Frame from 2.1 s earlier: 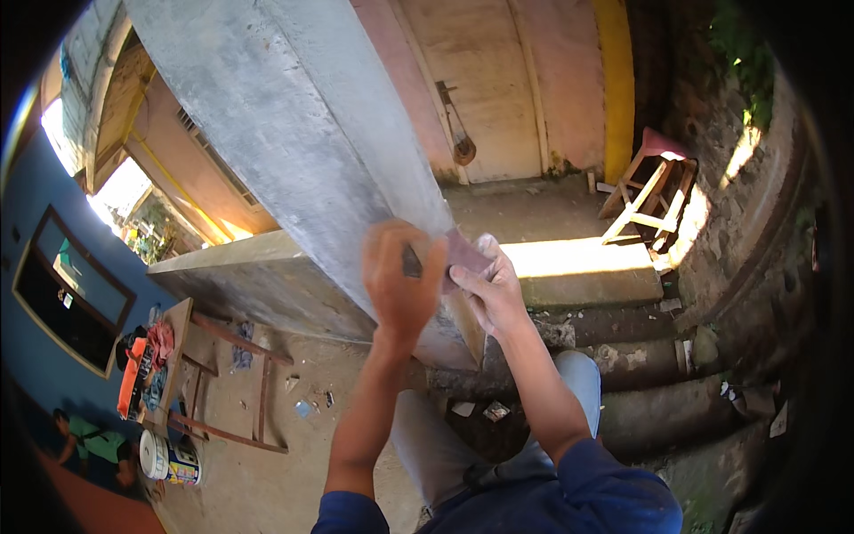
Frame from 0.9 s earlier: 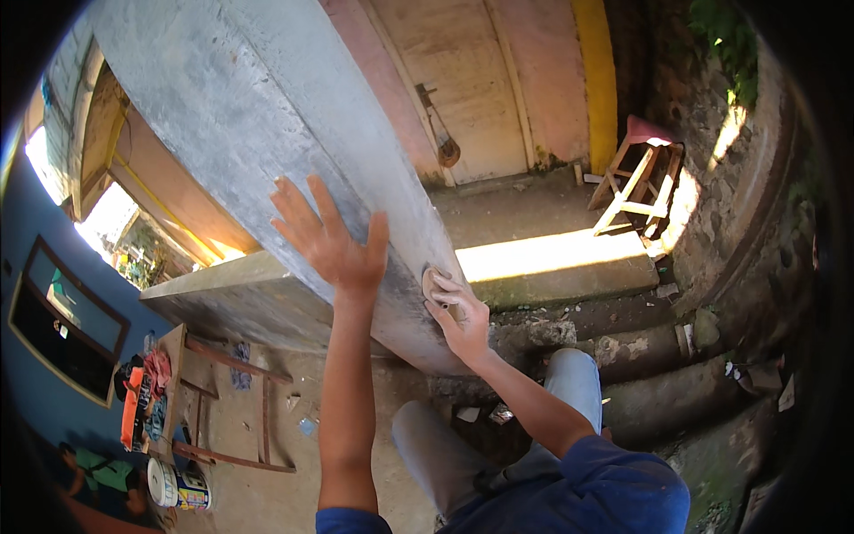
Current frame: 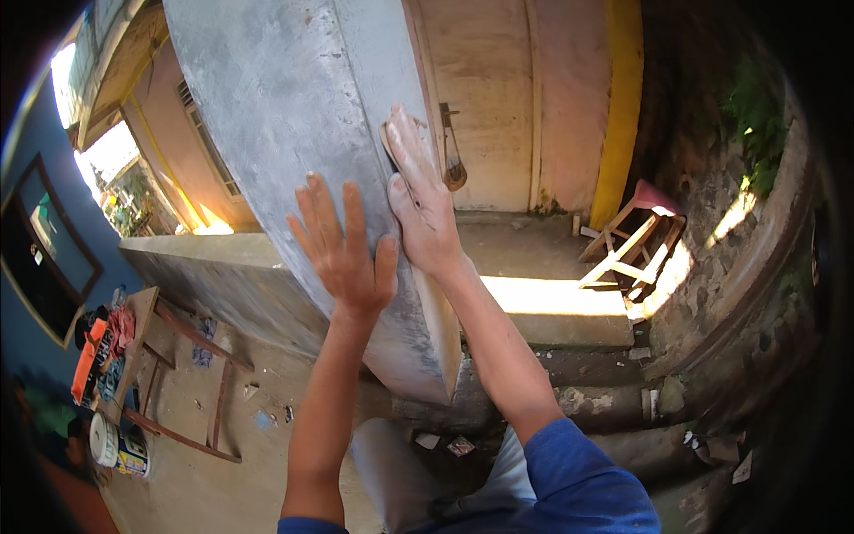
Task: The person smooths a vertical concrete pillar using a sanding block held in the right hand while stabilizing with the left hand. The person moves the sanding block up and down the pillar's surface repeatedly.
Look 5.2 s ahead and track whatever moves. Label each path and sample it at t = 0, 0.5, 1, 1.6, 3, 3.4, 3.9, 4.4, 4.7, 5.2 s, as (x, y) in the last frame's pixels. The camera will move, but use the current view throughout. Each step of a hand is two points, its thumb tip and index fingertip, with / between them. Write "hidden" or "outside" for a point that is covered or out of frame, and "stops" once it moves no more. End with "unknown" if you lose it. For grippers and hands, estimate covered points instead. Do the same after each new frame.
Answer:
brown sanding block: (392, 144) (408, 239) hidden hidden hidden hidden hidden hidden hidden hidden
left hand: (394, 235)/(343, 180) (388, 235)/(348, 182) (386, 252)/(361, 207) (382, 253)/(358, 212) (378, 254)/(352, 213) (388, 254)/(363, 211) (400, 267)/(360, 226) (426, 275)/(374, 241) (420, 281)/(373, 245) (419, 279)/(372, 245)
right hand: (390, 197)/(390, 141) (396, 263)/(402, 209) (418, 316)/(425, 275) (422, 306)/(429, 264) (391, 242)/(399, 184) (405, 241)/(410, 184) (440, 282)/(444, 254) (451, 301)/(447, 285) (405, 107)/(413, 78) (411, 104)/(415, 80)

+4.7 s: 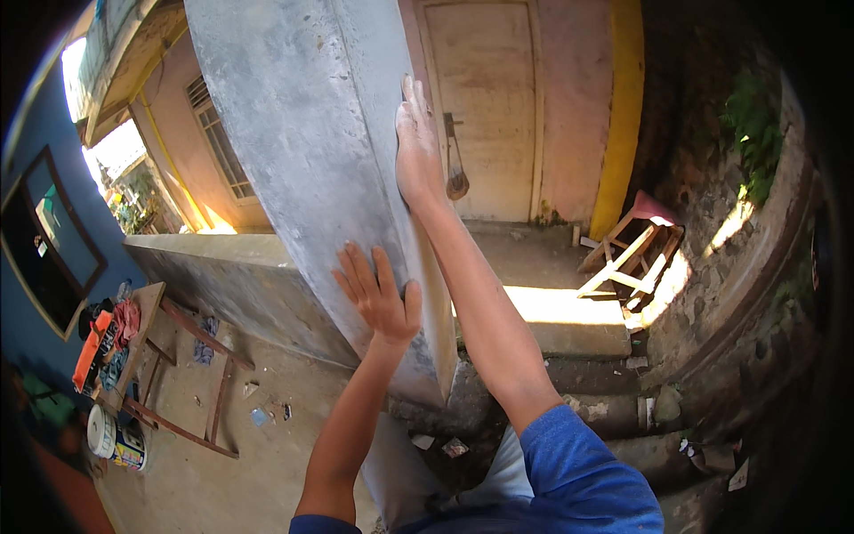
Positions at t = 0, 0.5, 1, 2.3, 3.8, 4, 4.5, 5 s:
left hand: (415, 280)/(373, 245) (414, 278)/(372, 245) (417, 278)/(376, 243) outside (229, 59)/outside (260, 60)/outside (270, 39)/outside unknown
right hand: (404, 120)/(413, 93) (410, 117)/(415, 94) (438, 268)/(444, 248) (426, 201)/(429, 208) (433, 227)/(428, 231) (434, 237)/(419, 235) (428, 322)/(431, 329) (398, 187)/(412, 172)

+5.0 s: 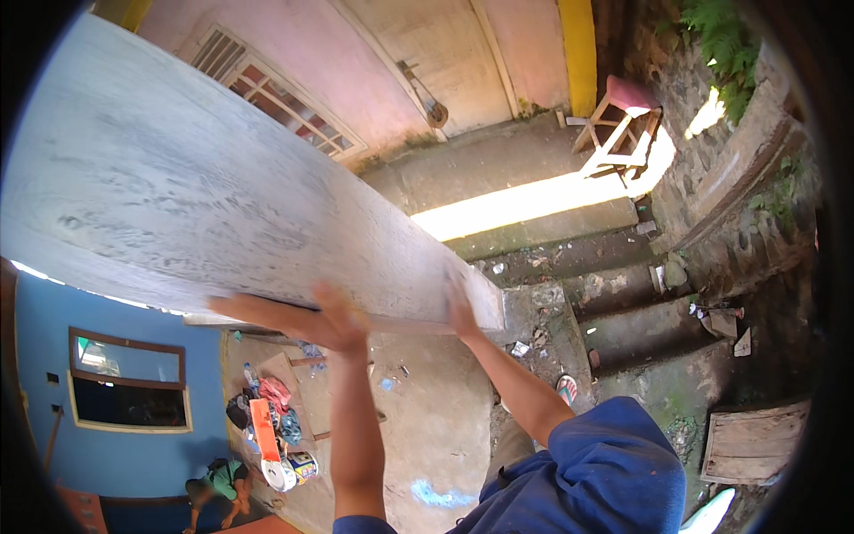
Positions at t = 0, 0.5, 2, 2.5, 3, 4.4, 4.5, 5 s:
left hand: (314, 282)/(222, 295) (270, 284)/(193, 297) (312, 299)/(236, 281) (311, 281)/(238, 263) (296, 252)/(223, 247) (284, 263)/(237, 230) (253, 250)/(197, 215) (236, 239)/(178, 208)
right hand: (444, 289)/(443, 267) (339, 228)/(333, 185) (377, 234)/(380, 204) (338, 187)/(336, 149) (184, 112)/(182, 70) (170, 143)/(222, 96) (360, 238)/(365, 197) (232, 220)/(243, 147)

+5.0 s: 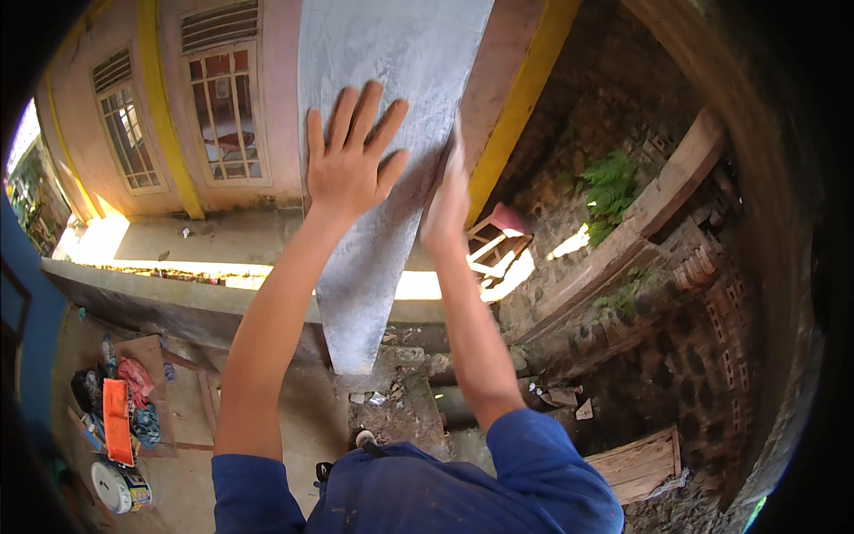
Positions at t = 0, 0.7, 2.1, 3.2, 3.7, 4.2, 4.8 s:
brown sanding block: hidden hidden hidden (429, 116) (417, 195) (450, 84) (465, 102)
left hand: (407, 152)/(404, 106) (382, 212)/(368, 178) (376, 157)/(357, 119) (369, 169)/(355, 130) (370, 177)/(357, 135) (375, 84)/(353, 27) (370, 48)/outside
right hand: (462, 145)/(447, 120) (462, 163)/(452, 144) (424, 270)/(416, 265) (392, 133)/(411, 93) (390, 200)/(408, 168) (410, 99)/(441, 63) (432, 112)/(466, 79)

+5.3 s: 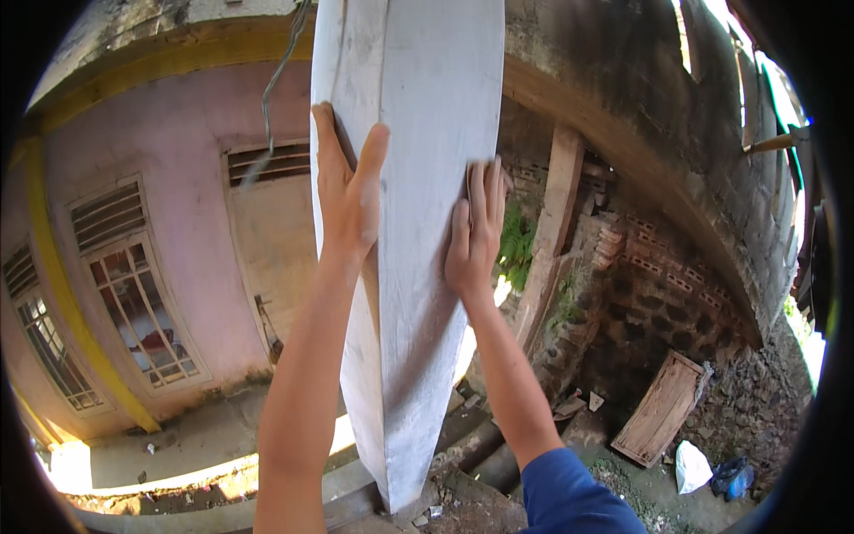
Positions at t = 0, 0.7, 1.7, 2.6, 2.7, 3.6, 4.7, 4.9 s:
brown sanding block: (487, 184) (459, 304) (460, 315) (466, 319) (466, 321) (465, 319) (453, 315) (468, 315)
gray-green cord: (267, 109) (285, 144) (302, 127) (300, 161) (258, 139) (253, 115) (248, 27) outside
left hand: (381, 126)/(321, 105) outside outside outside outside outside outside outside
right hand: (459, 211)/(473, 170) (432, 326)/(446, 293) (433, 334)/(443, 305) (439, 335)/(449, 306) (441, 337)/(451, 308) (440, 336)/(452, 308) (433, 332)/(445, 303) (445, 334)/(459, 306)

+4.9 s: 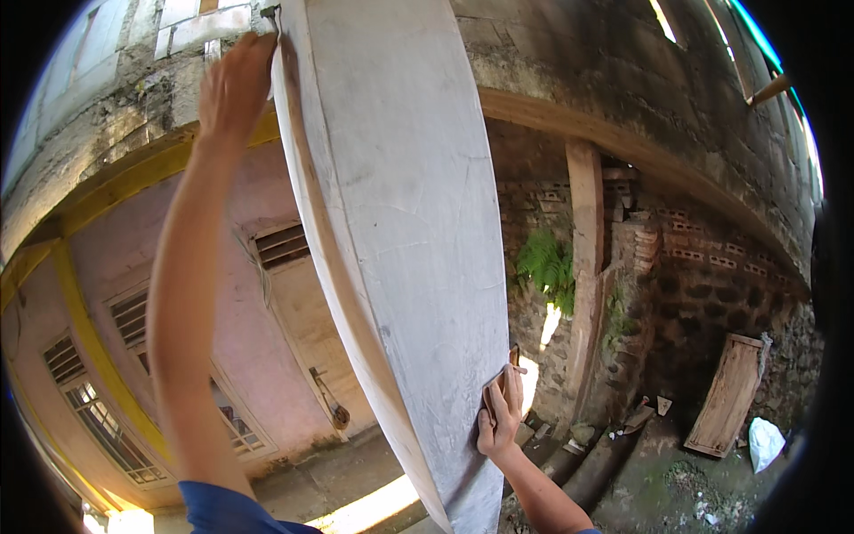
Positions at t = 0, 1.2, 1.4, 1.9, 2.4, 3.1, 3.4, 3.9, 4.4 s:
brown sanding block: (502, 388) (488, 393) (495, 390) (486, 392) (500, 390) (484, 222) stops
gray-green cord: (271, 16) (223, 164) (206, 111) (192, 114) (226, 120) (287, 134) (259, 7) (240, 41) (275, 87)
left hand: (282, 45)/(273, 37) outside outside outside outside (282, 31)/(283, 25) (239, 10)/(237, 8) outside (264, 18)/(273, 3)
right hand: (482, 410)/(491, 382) (487, 412)/(496, 383) (472, 412)/(481, 383) (470, 413)/(478, 384) (468, 414)/(477, 385) (461, 273)/(465, 220) (445, 268)/(449, 214) (457, 267)/(461, 217) unknown

